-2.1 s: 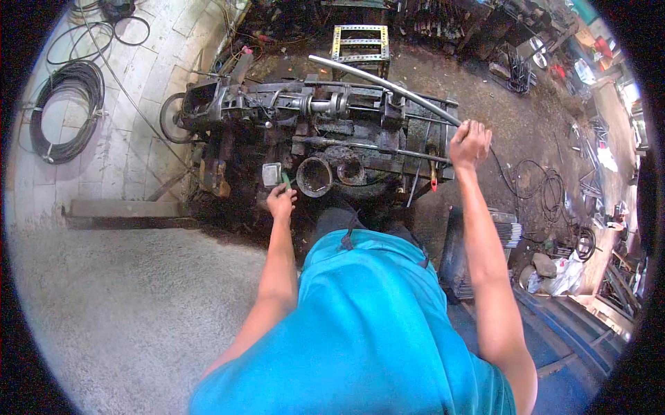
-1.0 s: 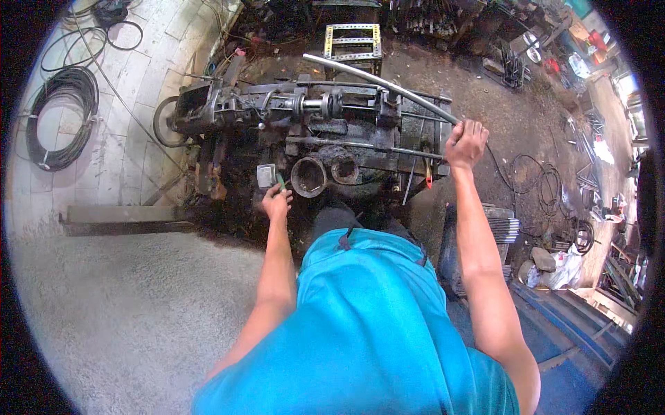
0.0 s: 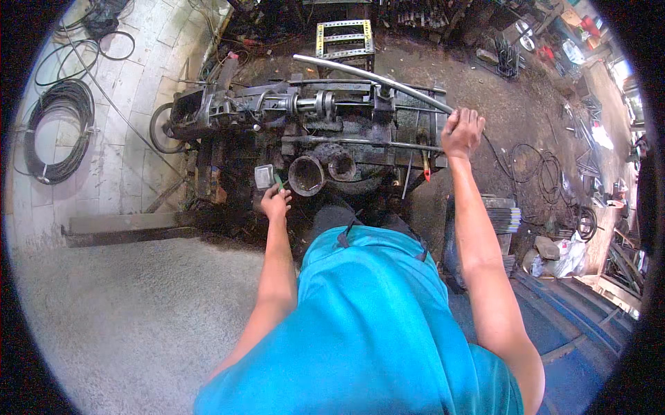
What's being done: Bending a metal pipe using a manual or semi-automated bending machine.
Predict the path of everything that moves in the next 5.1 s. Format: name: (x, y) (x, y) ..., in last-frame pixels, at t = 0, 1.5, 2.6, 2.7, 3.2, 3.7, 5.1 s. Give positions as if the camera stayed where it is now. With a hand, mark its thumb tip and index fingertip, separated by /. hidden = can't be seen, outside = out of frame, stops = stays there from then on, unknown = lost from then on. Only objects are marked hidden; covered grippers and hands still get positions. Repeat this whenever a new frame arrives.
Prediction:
right hand: (455, 113)/(459, 114) (459, 113)/(462, 115) (460, 115)/(464, 116) (460, 114)/(464, 116) (462, 117)/(466, 117) (465, 114)/(468, 116) (464, 113)/(472, 119)

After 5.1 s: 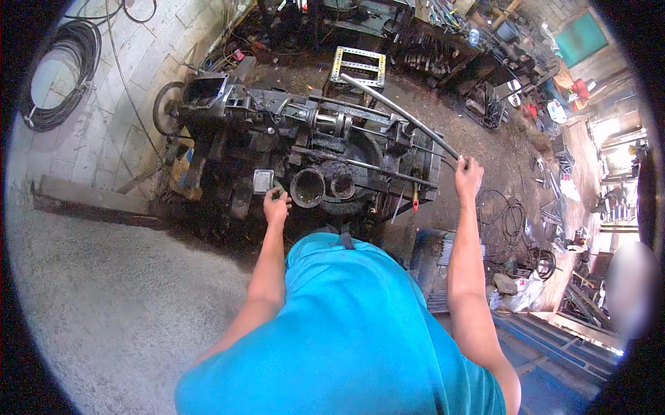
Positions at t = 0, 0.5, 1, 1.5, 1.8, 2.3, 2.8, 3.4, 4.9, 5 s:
left hand: (285, 192)/(280, 187) (287, 191)/(281, 187) (285, 194)/(280, 190) (284, 210)/(281, 207) (286, 214)/(281, 215) (287, 214)/(280, 216) (286, 213)/(285, 216) (286, 210)/(285, 213) (286, 180)/(283, 177) (287, 177)/(284, 173)

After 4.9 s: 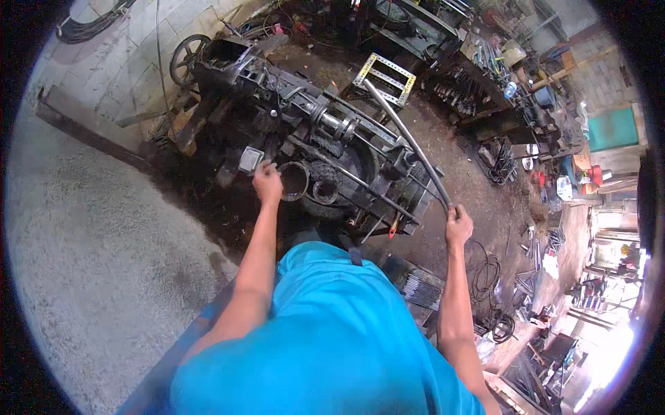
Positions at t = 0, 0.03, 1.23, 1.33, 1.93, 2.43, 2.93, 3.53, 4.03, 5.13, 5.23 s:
long steel handle bar: (417, 148) (416, 147) (414, 146) (416, 147) (412, 144) (425, 155) (439, 169) (435, 172) (435, 174) (409, 162) (409, 164)
left hand: (273, 166)/(271, 163) (274, 163)/(273, 159) (306, 175)/(307, 169) (303, 174)/(304, 169) (294, 183)/(295, 177) (309, 189)/(309, 184) (322, 153)/(325, 148) (395, 82)/(403, 88) (387, 81)/(391, 87) (279, 191)/(288, 182) (275, 195)/(285, 187)
right hand: (450, 203)/(454, 209) (449, 203)/(454, 208) (448, 207)/(452, 217) (452, 206)/(457, 216) (449, 199)/(455, 209) (461, 211)/(466, 219) (475, 219)/(474, 231) (479, 224)/(476, 228) (481, 217)/(478, 222) (464, 145)/(472, 149) (451, 144)/(461, 145)

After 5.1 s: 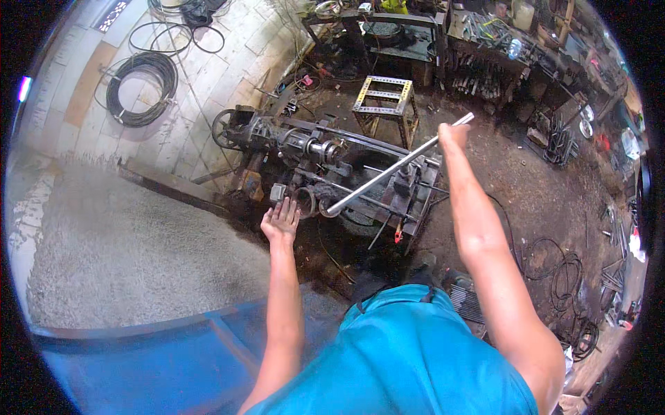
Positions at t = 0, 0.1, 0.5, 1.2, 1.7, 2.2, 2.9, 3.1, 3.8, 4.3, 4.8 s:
long steel handle bar: (400, 165) (399, 167) (411, 172) (393, 147) (408, 170) stops
thin metal rod: (403, 178) (403, 178) (403, 178) (403, 178) (403, 178) (400, 183) (476, 225) (465, 213) (451, 208) (438, 201) (414, 186)
left hand: (271, 209)/(280, 203) (270, 212)/(278, 206) (279, 210)/(287, 204) (286, 210)/(295, 203) (284, 241)/(292, 233) (303, 234)/(311, 229) (345, 203)/(351, 203) (364, 184)/(368, 186) (381, 177)/(385, 179) (386, 178)/(386, 182) (375, 171)/(376, 177)
right hand: (446, 127)/(461, 128) (427, 132)/(444, 129) (411, 143)/(416, 130) (423, 193)/(422, 188) (501, 195)/(502, 195) (431, 187)/(430, 178) (457, 210)/(457, 204) (440, 199)/(439, 199) (433, 200)/(432, 197) (419, 197)/(419, 198) (458, 229)/(461, 227)

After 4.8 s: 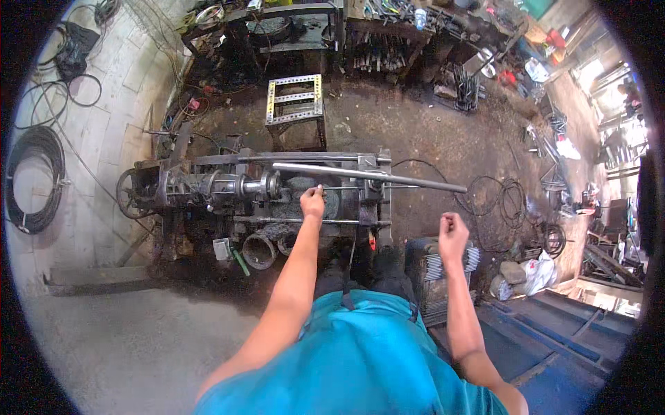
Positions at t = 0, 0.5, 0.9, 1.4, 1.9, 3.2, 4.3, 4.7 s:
long steel handle bar: (370, 175) (371, 164) (375, 186) (356, 165) (367, 192) (379, 171) (377, 166) (378, 172)
left hand: (320, 186)/(323, 190) (322, 183)/(325, 188) (326, 181)/(329, 187) (325, 180)/(327, 187) (324, 181)/(327, 187) (279, 196)/(287, 191) (316, 178)/(304, 179) (317, 168)/(306, 170)
right hand: (442, 219)/(443, 215) (408, 231)/(417, 221) (401, 230)/(399, 221) (409, 196)/(411, 182) (378, 249)/(375, 244) (455, 130)/(451, 132) (455, 133)/(453, 143) (464, 152)/(461, 160)

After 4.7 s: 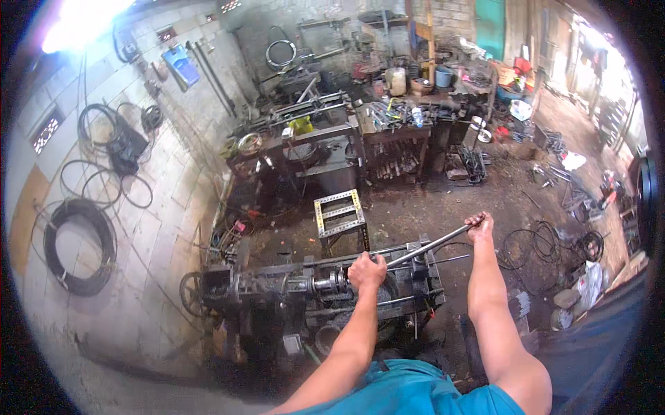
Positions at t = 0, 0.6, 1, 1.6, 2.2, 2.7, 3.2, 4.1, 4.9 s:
red-handled brush: (431, 309) (431, 309) (431, 309) (431, 309) (431, 309) (431, 309) (431, 308) (419, 337) (412, 284)
left hand: (378, 256)/(369, 260) (378, 245)/(372, 249) (376, 236)/(372, 240) (375, 236)/(370, 237) (381, 319)/(388, 316) (377, 341)/(381, 337) (337, 336)/(343, 333) (289, 335)/(298, 333) (314, 331)/(319, 329)
right hand: (483, 210)/(482, 217) (495, 222)/(493, 227) (499, 235)/(495, 239) (497, 239)/(486, 244) (450, 310)/(450, 315) (412, 327)/(417, 328) (436, 305)/(434, 312) (425, 348)/(423, 347) (407, 289)/(406, 291)

